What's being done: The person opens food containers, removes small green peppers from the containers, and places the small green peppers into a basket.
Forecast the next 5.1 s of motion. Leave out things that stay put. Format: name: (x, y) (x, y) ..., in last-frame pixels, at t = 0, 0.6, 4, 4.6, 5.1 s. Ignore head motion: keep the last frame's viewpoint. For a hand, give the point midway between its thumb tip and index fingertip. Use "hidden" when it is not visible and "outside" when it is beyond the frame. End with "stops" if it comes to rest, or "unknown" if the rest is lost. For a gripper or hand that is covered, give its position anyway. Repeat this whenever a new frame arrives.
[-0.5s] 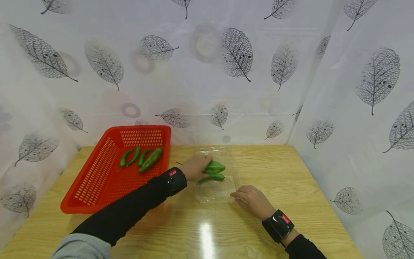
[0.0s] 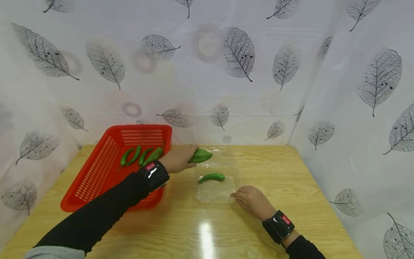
large thick green pepper: (197, 155) (156, 142) hidden hidden hidden
left hand: (196, 160) (156, 146) unknown

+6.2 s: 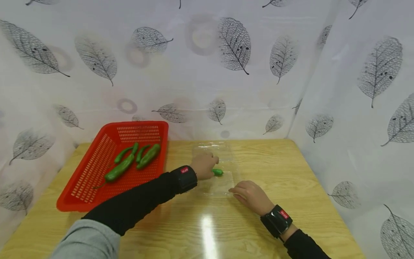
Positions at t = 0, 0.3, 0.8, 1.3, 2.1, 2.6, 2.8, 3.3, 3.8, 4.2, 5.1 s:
slim curved green pepper: (212, 172) (212, 172) (215, 173) (215, 177) (215, 179) (215, 176) (216, 175) (216, 173) (212, 171) (205, 161) (144, 152)
left hand: (215, 169) (218, 171) (217, 174) (218, 179) (217, 178) (217, 178) (218, 178) (216, 178) (213, 175) (207, 165) (145, 156)

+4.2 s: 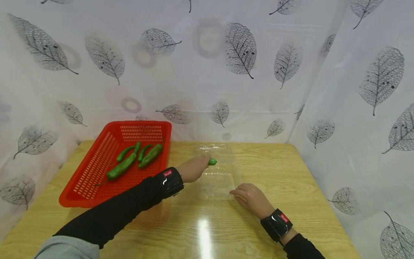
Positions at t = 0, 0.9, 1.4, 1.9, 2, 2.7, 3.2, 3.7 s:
slim curved green pepper: (208, 162) (147, 151) (129, 146) (140, 160) (142, 162) (144, 169) stops
left hand: (210, 166) (149, 155) (129, 151) (140, 162) (145, 164) (145, 171) stops

